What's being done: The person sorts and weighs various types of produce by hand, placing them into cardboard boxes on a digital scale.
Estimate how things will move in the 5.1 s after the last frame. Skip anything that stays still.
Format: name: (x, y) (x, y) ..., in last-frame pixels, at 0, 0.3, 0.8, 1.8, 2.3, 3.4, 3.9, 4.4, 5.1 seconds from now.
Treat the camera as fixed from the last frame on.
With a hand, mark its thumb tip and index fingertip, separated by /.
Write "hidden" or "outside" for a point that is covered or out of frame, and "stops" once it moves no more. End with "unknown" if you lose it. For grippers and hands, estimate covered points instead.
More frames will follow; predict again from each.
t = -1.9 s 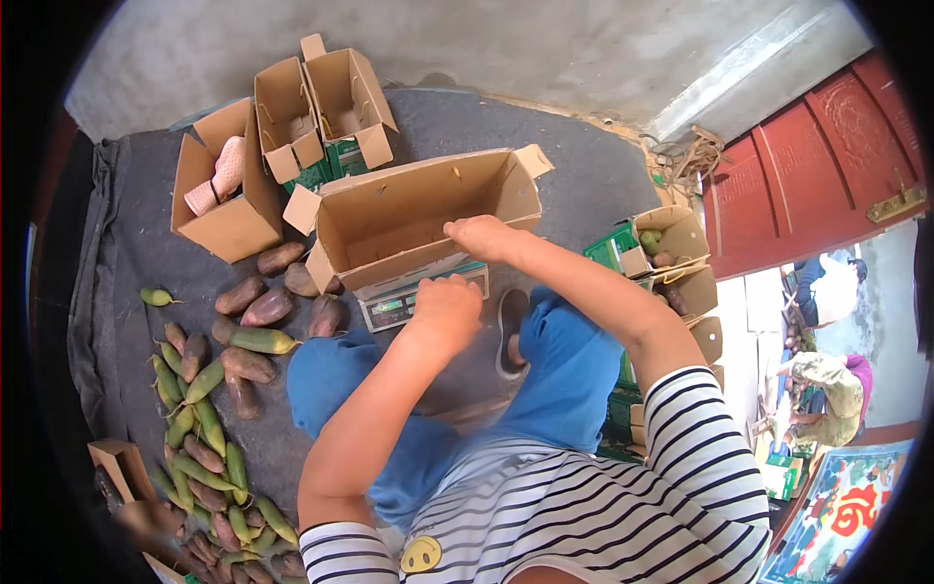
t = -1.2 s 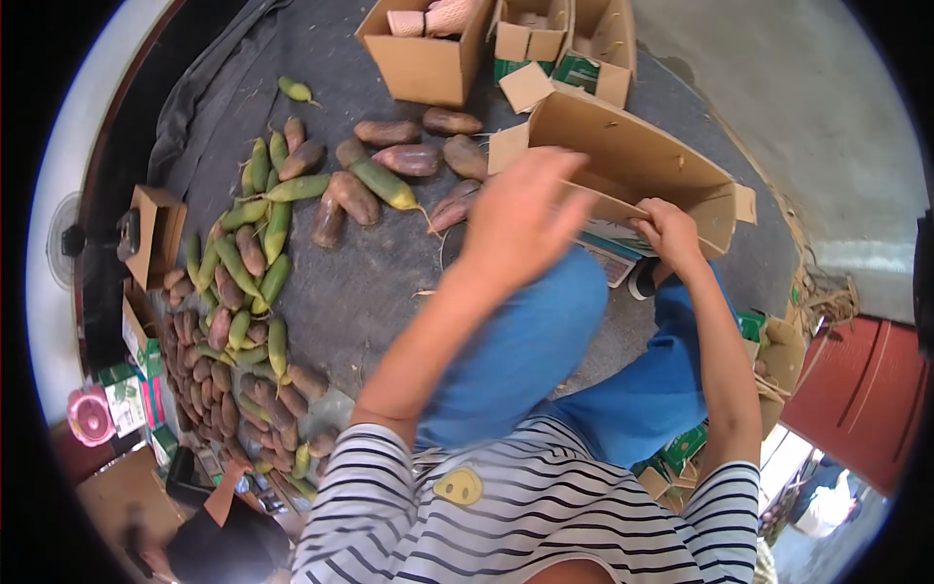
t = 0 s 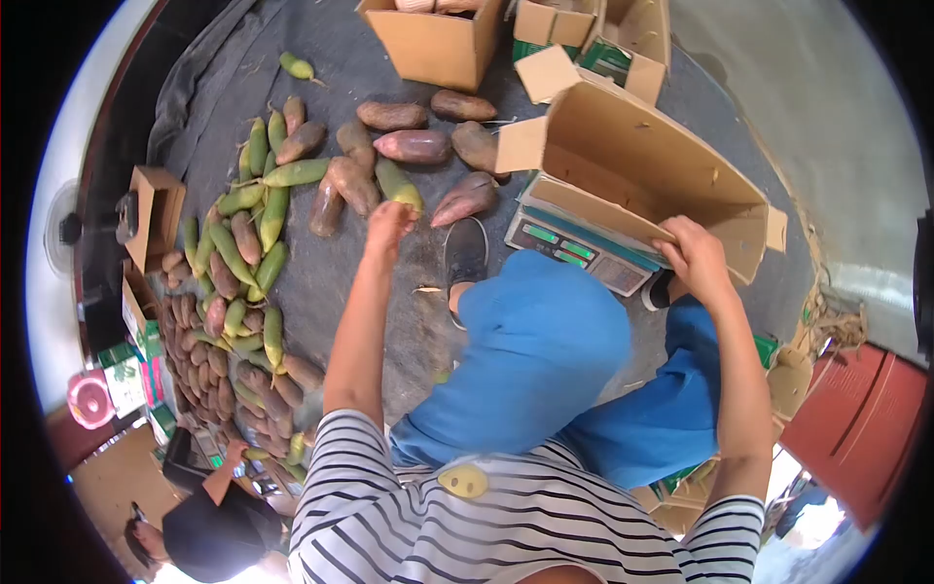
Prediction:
green-yellow radish: (398, 187) (377, 164) (639, 154) (621, 184) stops
brown radish: (352, 185) (352, 185) (352, 185) (352, 185) (352, 185) (352, 185) (352, 185) (369, 189) (376, 240)
long open cardboard box: (649, 172) (655, 178) (672, 194) (638, 174) (620, 175) (618, 168) (622, 162) (622, 166) (645, 171)
left hand: (400, 204)/(405, 206) (346, 150)/(355, 143) (734, 76)/(743, 84) (392, 218)/(384, 213) (374, 320)/(369, 319) (352, 190)/(327, 163) (349, 181)/(332, 158) (373, 185)/(356, 156) (371, 237)/(355, 240)

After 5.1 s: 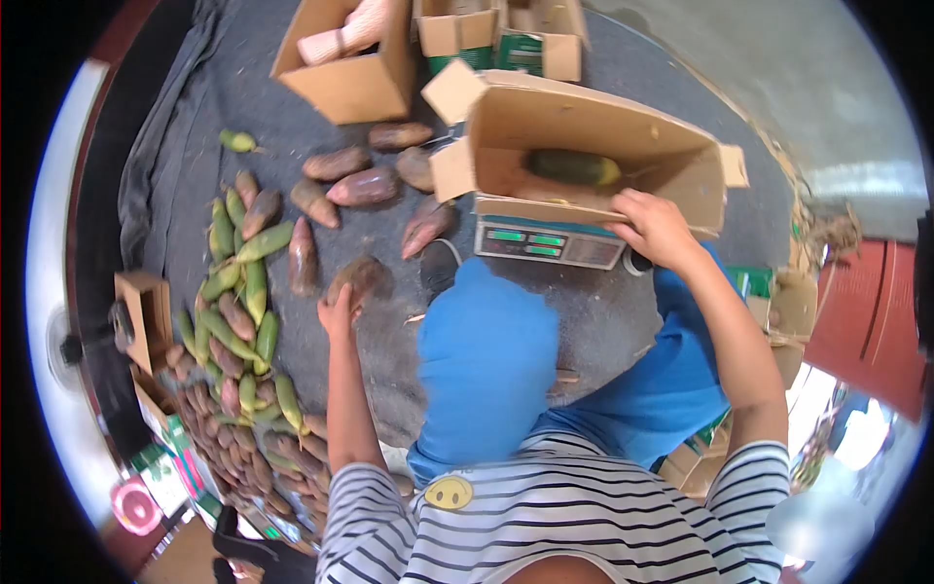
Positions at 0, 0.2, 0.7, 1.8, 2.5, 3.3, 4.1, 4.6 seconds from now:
brown radish: (355, 283) (357, 261) (571, 147) hidden (596, 198) stops
pointed purple radish: (428, 226) (428, 226) (428, 226) (428, 226) (433, 217) (434, 245) (566, 185) (566, 185)
long open cardboard box: (587, 153) (599, 163) (633, 185) (595, 166) (570, 162) (590, 155) (603, 165) (578, 158)
left hand: (348, 283)/(335, 288) (341, 281)/(329, 275) (548, 158)/(527, 105) (426, 295)/(410, 283) (428, 246)/(404, 223) (417, 251)/(426, 258) (459, 220)/(443, 198) (372, 318)/(352, 311)

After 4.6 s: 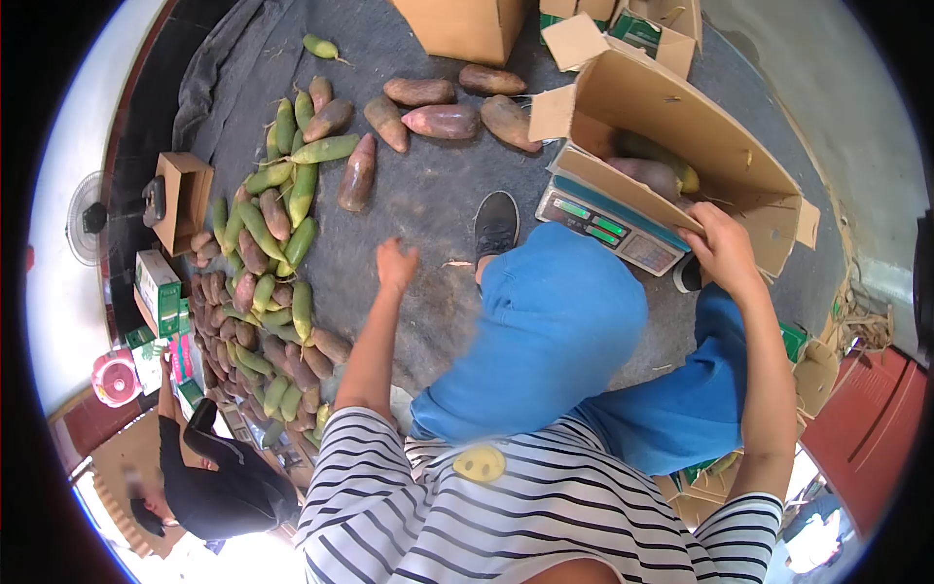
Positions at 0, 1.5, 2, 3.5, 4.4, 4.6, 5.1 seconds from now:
long reddish-brown radish: (358, 172) (406, 186) (488, 104) (669, 157) stops
long open cardboard box: (674, 153) (665, 143) (674, 153) (725, 180) (722, 197) (725, 198) (714, 179)
left hand: (414, 250)/(396, 238) (415, 183)/(411, 197) (484, 192)/(464, 118) (713, 209)/(715, 197) (709, 213)/(718, 210) (708, 208)/(713, 204) (728, 224)/(725, 217)
right hand: (686, 233)/(693, 223) (683, 229)/(689, 219) (684, 233)/(690, 221) (693, 251)/(699, 230) (662, 232)/(663, 216) (667, 236)/(668, 223) (653, 223)/(648, 202)

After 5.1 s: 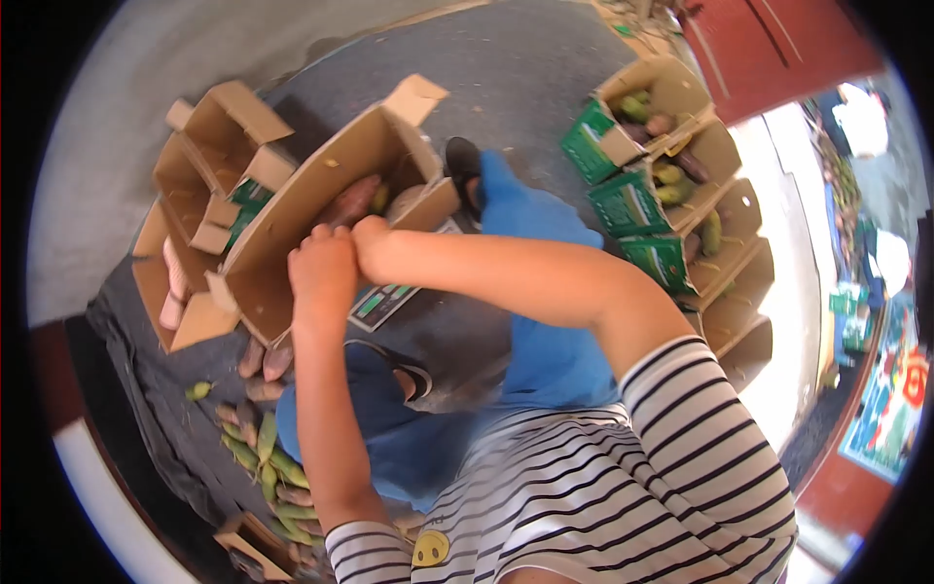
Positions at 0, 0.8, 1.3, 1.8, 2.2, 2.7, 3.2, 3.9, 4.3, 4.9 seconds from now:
thick brownish radish: (273, 327) (273, 327) (273, 327) (273, 327) (273, 327) (273, 327) (288, 324) (302, 355) (207, 404) (322, 289)
long open cardboard box: (333, 216) (320, 237) (316, 238) (316, 240) (304, 241) (299, 240) (300, 241) (304, 235) (310, 237) (306, 244)
left hand: (338, 248)/(337, 245) (342, 252)/(337, 241) (341, 252)/(335, 239) (159, 345)/(145, 335) (295, 335)/(287, 327) (325, 294)/(314, 277) (325, 310)/(319, 293) (302, 352)/(296, 353) (224, 426)/(212, 426) (285, 364)/(271, 361)
right hand: (372, 269)/(358, 263) (366, 261)/(363, 257) (368, 263)/(364, 258) (375, 258)/(373, 240) (371, 260)/(369, 246) (367, 264)/(361, 252) (367, 264)/(361, 252) (369, 264)/(368, 249) stops

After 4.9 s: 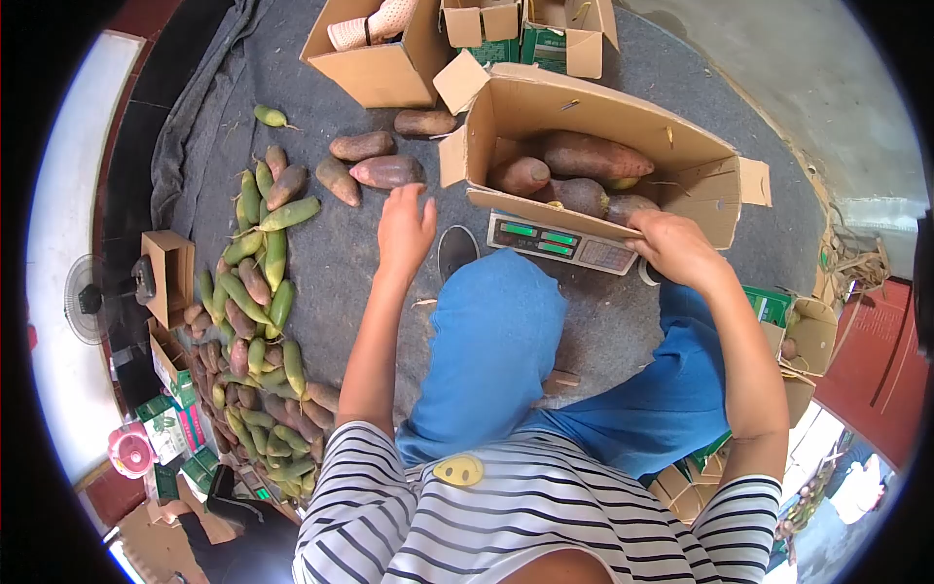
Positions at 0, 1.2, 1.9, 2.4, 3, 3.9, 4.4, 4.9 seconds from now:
plump pink-purple radish: (387, 172) (382, 207) (403, 226) (539, 105) (668, 202) stops
long open cardboard box: (601, 158) (585, 154) (594, 155) (625, 170) (614, 170) (605, 170) (604, 169) (631, 180)
left hand: (431, 201)/(420, 184) (387, 206)/(358, 226) (396, 217)/(407, 225) (544, 182)/(510, 82) (671, 403)/(702, 358) (648, 318)/(651, 298) (640, 320)/(644, 297) (649, 371)/(647, 342)

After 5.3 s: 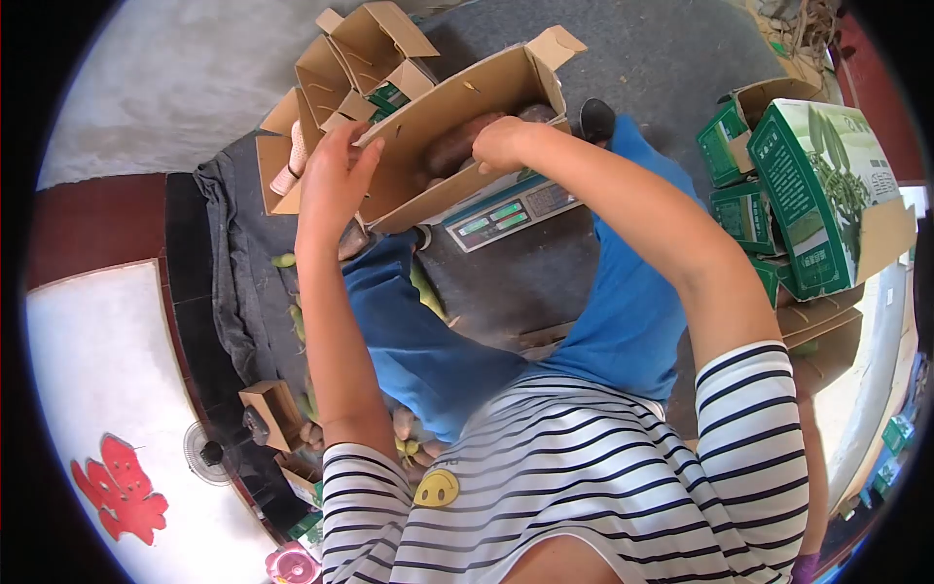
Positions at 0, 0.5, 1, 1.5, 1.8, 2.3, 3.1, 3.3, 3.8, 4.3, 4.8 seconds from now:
long open cardboard box: (455, 139) (455, 147) (462, 139) (450, 137) (423, 131) (424, 138) (430, 142) (433, 145) (445, 138) (450, 135) (450, 131)
green and white printed carton: (825, 193) (825, 193) (827, 198) (819, 89) outside (471, 1) (459, 30) stops
green and white printed carton: hidden hidden hidden hidden hidden hidden hidden hidden hidden (837, 187) (826, 158)
left hand: (380, 145)/(364, 127) (359, 172)/(338, 176) (359, 182)/(343, 178) (357, 171)/(338, 168) (445, 177)/(429, 155) (456, 187)/(456, 181) (451, 184)/(452, 177) (446, 182)/(447, 174) (453, 191)/(448, 179) stops
right hand: (486, 176)/(494, 163) (467, 133)/(476, 124) (899, 244)/(910, 271) (856, 117)/(864, 109) outside (445, 14)/(450, 10) (427, 89)/(416, 85) (536, 94)/(527, 85) (658, 165)/(651, 158) (895, 282)/(918, 305) (893, 230)/(887, 233)

